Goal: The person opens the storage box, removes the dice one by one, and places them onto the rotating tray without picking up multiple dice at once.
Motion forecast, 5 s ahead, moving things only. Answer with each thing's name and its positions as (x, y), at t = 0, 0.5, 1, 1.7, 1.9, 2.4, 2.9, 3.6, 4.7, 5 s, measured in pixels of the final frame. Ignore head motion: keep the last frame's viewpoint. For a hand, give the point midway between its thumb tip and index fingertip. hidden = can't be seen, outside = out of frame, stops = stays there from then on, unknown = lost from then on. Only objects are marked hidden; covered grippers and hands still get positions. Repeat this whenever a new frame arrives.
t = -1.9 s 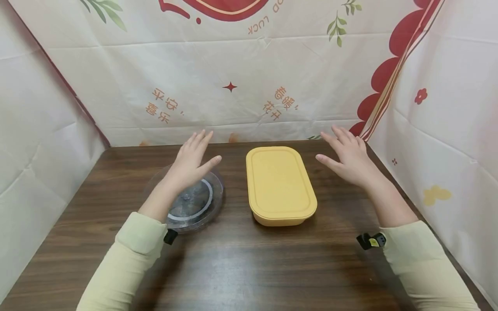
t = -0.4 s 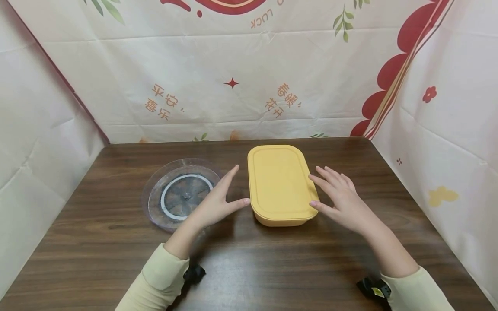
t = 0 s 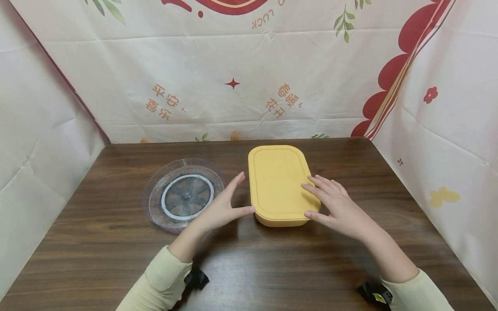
yellow plastic box lid: (282, 181) (282, 181) (282, 182) (282, 182) (282, 181) (282, 180) (283, 179) (286, 171) (304, 158) (307, 156)
right hand: (311, 200) (305, 210) stops

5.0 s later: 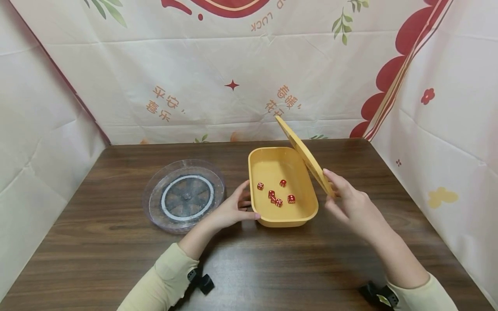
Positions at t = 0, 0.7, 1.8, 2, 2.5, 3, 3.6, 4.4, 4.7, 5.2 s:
yellow plastic box lid: (306, 156) (320, 150) (335, 154) (336, 156) (340, 156) (343, 158) (344, 165) (338, 173) stops
right hand: (336, 186) (357, 172) (374, 161) (375, 161) (382, 160) (388, 163) (380, 174) (376, 191) stops

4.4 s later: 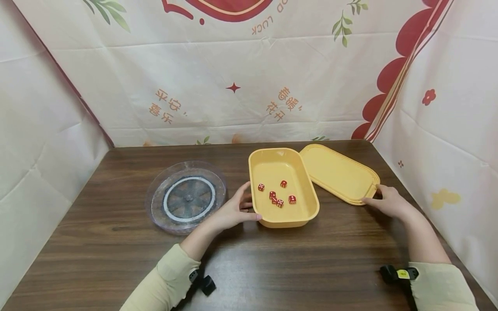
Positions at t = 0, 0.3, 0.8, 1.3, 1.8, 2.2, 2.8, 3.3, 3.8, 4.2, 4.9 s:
left hand: (263, 196) (263, 197) (263, 197) (259, 193) (251, 187) (242, 181) (232, 181) (214, 180) (190, 181) (172, 182) (159, 189)
right hand: (377, 192) (375, 194) (375, 194) (374, 194) (374, 188) (374, 181) (374, 175) (370, 171) (359, 167) (348, 165) (325, 161)

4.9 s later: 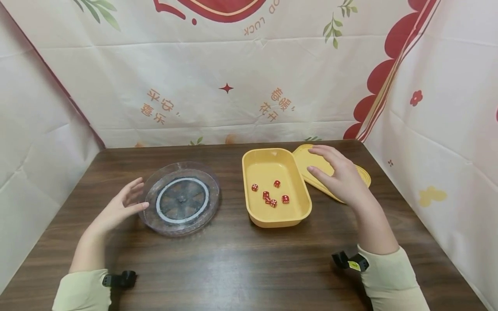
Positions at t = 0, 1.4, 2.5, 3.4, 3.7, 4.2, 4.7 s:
left hand: (151, 190) (151, 201) unknown
right hand: (316, 160) (284, 167) (281, 180) (285, 184) stops

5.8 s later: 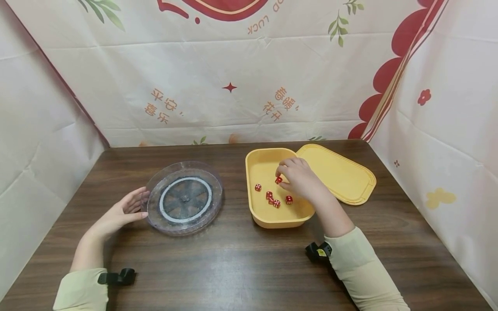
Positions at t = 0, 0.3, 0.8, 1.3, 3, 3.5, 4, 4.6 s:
red die with white dots: (279, 181) (276, 181) (272, 180) (264, 179) (220, 191) (210, 197) (203, 203) (202, 205)
right hand: (286, 181) (284, 182) (280, 182) (271, 180) (228, 189) (218, 198) (211, 204) (209, 206)

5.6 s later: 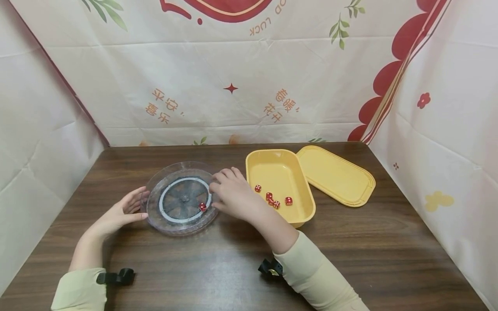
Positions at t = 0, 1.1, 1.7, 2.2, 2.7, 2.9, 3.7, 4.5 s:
right hand: (220, 199) (252, 185) (263, 183) (269, 188) (274, 195) (275, 196) (276, 199) (271, 193)

